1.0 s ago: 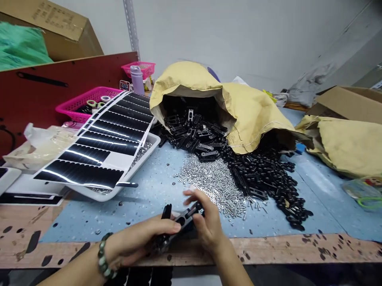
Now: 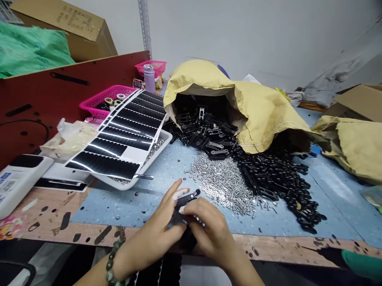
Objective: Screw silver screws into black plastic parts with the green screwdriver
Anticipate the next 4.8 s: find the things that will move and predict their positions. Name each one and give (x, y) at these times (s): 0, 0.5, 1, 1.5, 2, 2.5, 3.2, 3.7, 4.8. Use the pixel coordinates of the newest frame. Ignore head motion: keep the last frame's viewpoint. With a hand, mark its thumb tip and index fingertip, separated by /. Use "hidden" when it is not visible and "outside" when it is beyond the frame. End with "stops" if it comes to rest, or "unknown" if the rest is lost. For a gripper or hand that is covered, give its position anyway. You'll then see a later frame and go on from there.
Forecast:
left hand: (178, 216)/(186, 184) (173, 239)/(192, 226) (169, 253)/(194, 235) (170, 254)/(194, 235) (165, 271)/(193, 233) (164, 252)/(177, 224) (169, 252)/(184, 225) (159, 244)/(167, 213) (169, 241)/(182, 220)
right hand: (194, 216)/(183, 215) (205, 217)/(205, 219) (198, 221)/(198, 226) (198, 220)/(197, 225) (201, 225)/(205, 213) (203, 218)/(200, 221) (191, 214)/(194, 206) (194, 217)/(192, 209) (219, 227)/(213, 216)

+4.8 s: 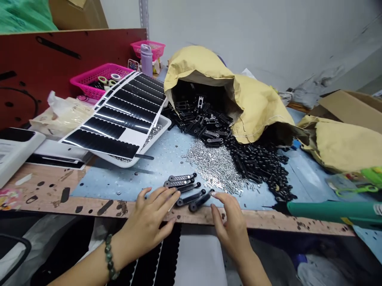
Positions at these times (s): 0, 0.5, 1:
white sheet with black sticker strips: (178, 256) (177, 258) (192, 275)
left hand: (169, 215)/(181, 197) (148, 260)/(140, 226) outside
right hand: (213, 203)/(208, 193) outside/(190, 279) outside

